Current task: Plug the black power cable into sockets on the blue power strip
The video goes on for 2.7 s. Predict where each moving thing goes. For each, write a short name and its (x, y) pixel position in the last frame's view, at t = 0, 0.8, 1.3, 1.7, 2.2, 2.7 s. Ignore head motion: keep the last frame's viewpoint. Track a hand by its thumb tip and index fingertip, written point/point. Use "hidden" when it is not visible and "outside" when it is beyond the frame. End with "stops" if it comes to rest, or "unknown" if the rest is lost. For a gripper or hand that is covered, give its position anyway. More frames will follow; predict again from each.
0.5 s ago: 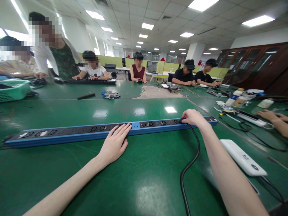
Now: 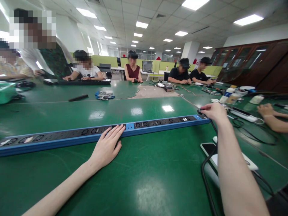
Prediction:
black power cable with plug: (204, 164) (205, 167) (205, 169) (206, 163) (209, 165) (210, 166)
right hand: (202, 111)/(202, 110) (195, 116)/(194, 114) (194, 117)/(194, 114) (201, 108)/(203, 106) (200, 115)/(200, 113) (199, 116)/(200, 114)

